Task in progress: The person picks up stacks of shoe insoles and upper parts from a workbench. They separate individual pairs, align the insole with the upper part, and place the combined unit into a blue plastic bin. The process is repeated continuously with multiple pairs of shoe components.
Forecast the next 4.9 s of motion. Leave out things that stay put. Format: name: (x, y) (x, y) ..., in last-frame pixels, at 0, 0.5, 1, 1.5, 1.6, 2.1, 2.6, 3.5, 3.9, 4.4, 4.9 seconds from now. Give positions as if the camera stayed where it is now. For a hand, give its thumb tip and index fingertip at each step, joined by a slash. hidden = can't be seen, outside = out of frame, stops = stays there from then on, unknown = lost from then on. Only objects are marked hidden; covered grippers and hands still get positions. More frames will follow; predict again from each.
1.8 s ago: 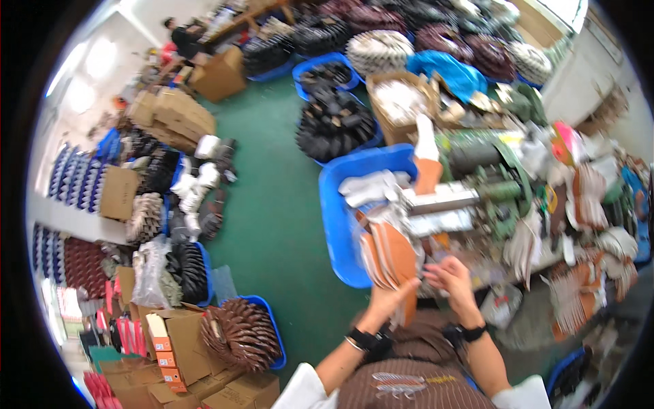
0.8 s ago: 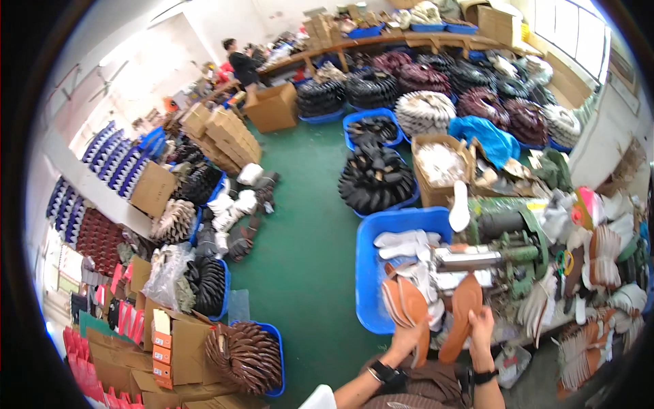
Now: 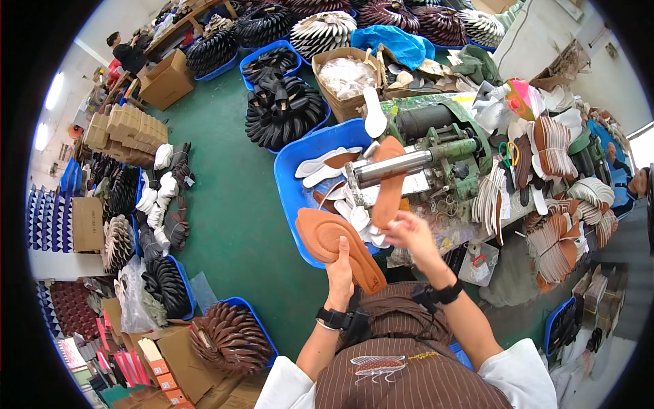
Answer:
small stack of tan insoles: (337, 245) (341, 243) (333, 246) (329, 245) (329, 245) (305, 243) (327, 238) (344, 235) (354, 237) (355, 248) (374, 269)
single tan insole: hidden (382, 232) (382, 152) hidden hidden hidden hidden hidden hidden hidden hidden
single tan insole: hidden hidden hidden hidden hidden hidden hidden (397, 221) (370, 149) hidden hidden
left hand: (343, 238)/(351, 236) (343, 237)/(353, 228) (324, 234)/(340, 226) (312, 232)/(328, 227) (311, 232)/(323, 227) (276, 234)/(292, 226) (306, 219)/(320, 215) (336, 224)/(338, 218) (354, 228)/(352, 224) (335, 225)/(346, 232) (272, 218)/(277, 215)
right hand: (391, 222)/(388, 215) (398, 254)/(395, 246) (372, 262)/(373, 253) (367, 270)/(371, 259) (368, 267)/(371, 259) (375, 272)/(375, 258) (364, 273)/(365, 265) (407, 260)/(409, 258) (378, 259)/(375, 253) (384, 276)/(377, 274) (407, 286)/(401, 282)

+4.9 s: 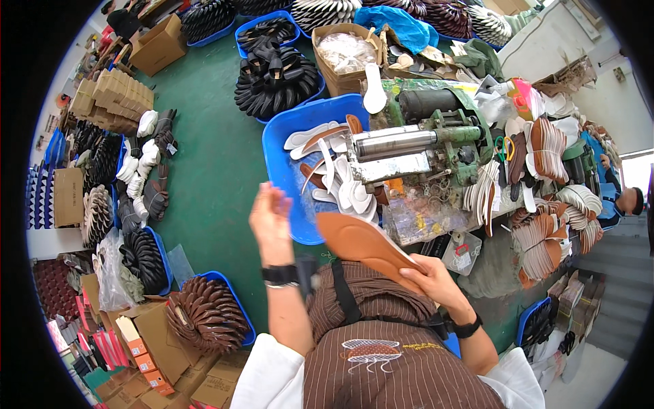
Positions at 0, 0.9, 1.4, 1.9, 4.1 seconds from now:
small stack of tan insoles: (368, 247) (370, 128) hidden hidden hidden
tied bundle of tan insoles: (483, 191) (483, 191) (483, 172) (522, 194) (287, 229)
left hand: (262, 187)/(268, 185) (260, 206)/(273, 200) (387, 214)/(388, 212) (526, 215)/(502, 184) (279, 235)/(281, 213)
right hand: (402, 268)/(396, 263) (438, 207)/(444, 206) (464, 187)/(494, 182) (523, 241)/(534, 205) (407, 225)/(410, 208)

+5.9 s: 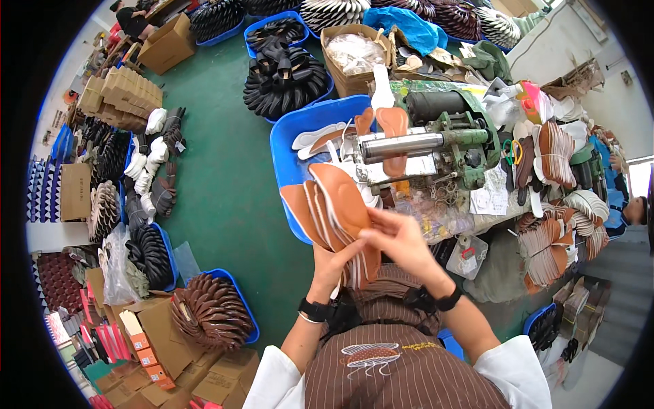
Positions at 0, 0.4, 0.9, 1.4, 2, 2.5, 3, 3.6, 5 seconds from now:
tied bundle of tan insoles: (333, 220) (320, 224) (335, 212) (329, 221) (338, 230) (332, 226) (341, 225) stops
single tan insole: hidden (397, 212) (384, 121) hidden hidden hidden hidden hidden hidden
left hand: (358, 242)/(344, 219) (333, 242)/(328, 218) (361, 237)/(344, 213) (343, 240)/(335, 215) (348, 247)/(345, 219) (350, 240)/(347, 213) (359, 241)/(351, 219) (359, 237)/(354, 216) (343, 223)/(349, 215)
right hand: (368, 225)/(372, 209) (396, 222)/(399, 204) (366, 230)/(372, 208) (405, 191)/(399, 192) (402, 199)/(400, 197) (414, 202)/(421, 195) (415, 204)/(410, 208) (406, 207)/(407, 210) (407, 187)/(405, 184)

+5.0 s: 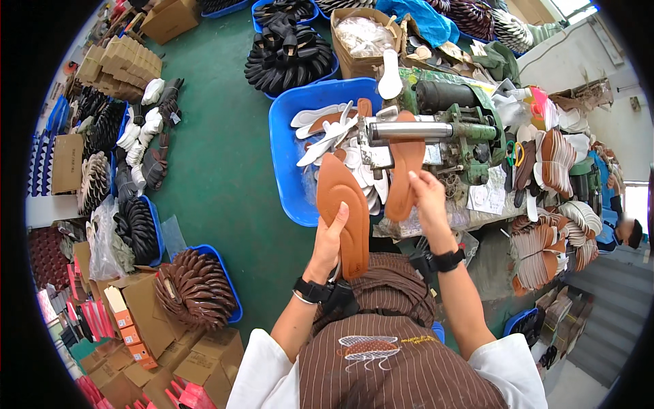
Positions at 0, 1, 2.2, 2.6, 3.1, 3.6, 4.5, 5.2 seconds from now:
tied bundle of tan insoles: (342, 210) (353, 210) (398, 149) hidden hidden hidden hidden hidden
blue plastic bin of insoles: (319, 147) (319, 147) (319, 147) (319, 147) (319, 147) (319, 147) (328, 102) (291, 147)
white insole: (389, 76) (389, 76) (389, 76) (389, 76) (392, 79) (351, 112) (332, 134) (288, 162)
left hand: (343, 205)/(349, 198) (357, 203)/(361, 191) (302, 218)/(292, 203) (209, 211)/(203, 196) (376, 99)/(364, 103) (331, 133)/(332, 127) (287, 187)/(283, 189) (240, 246)/(237, 236)
right hand: (410, 174)/(408, 172) (369, 209)/(361, 208) (404, 179)/(398, 181) (404, 223)/(400, 226) (388, 266)/(388, 264) (353, 196)/(363, 188) (364, 184)/(375, 166) (356, 202)/(363, 204)

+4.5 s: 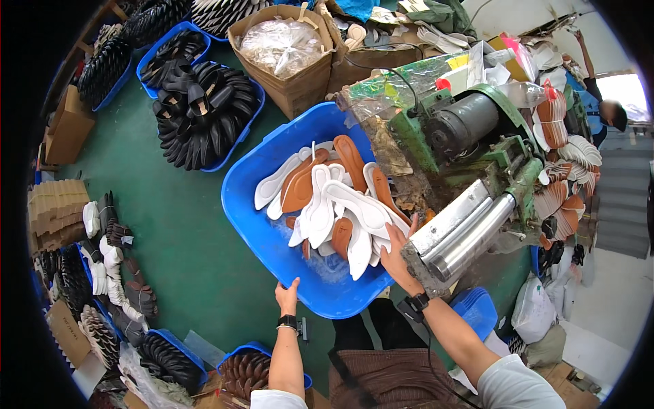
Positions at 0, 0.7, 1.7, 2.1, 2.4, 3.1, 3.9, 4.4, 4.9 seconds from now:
large bundle of tan insoles: (553, 119) (553, 119) (553, 119) (553, 119) (553, 119) (553, 119) (555, 113) (592, 142) (534, 190)
blue plastic bin of insoles: (319, 212) (295, 279) (374, 366) (375, 358) (352, 318) (352, 318) hidden hidden hidden
white insole: (319, 208) (295, 278) hidden hidden hidden hidden hidden hidden hidden
left hand: (297, 279)/(292, 280) (302, 373)/(289, 361) (435, 372)/(432, 372) (416, 354)/(414, 353) (410, 341)/(419, 331) (394, 370)/(398, 369) (446, 344)/(435, 343) (482, 284)/(472, 272) (524, 270)/(520, 253)
right hand: (388, 249)/(393, 226) (388, 270)/(390, 260) (388, 362)/(383, 359) (426, 292)/(423, 288) (401, 299)/(397, 295) (486, 258)/(483, 249) (535, 128)/(548, 114) (585, 167)/(592, 155) (514, 226)/(520, 211)

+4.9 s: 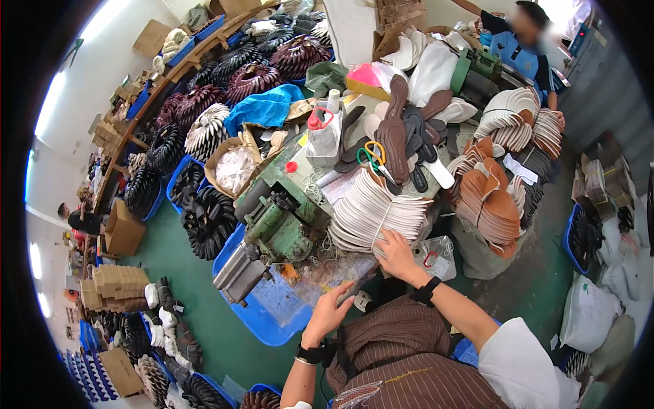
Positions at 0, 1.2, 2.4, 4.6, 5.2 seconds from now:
large bundle of tan insoles: (376, 213) (366, 199) (369, 191) (187, 311) (193, 342)
left hand: (354, 299)/(352, 283) (390, 238)/(387, 214) unknown
right hand: (382, 256)/(380, 239) (378, 189)/(378, 184) (374, 222)/(388, 177) (269, 328)/(258, 286) (258, 328)/(255, 298)

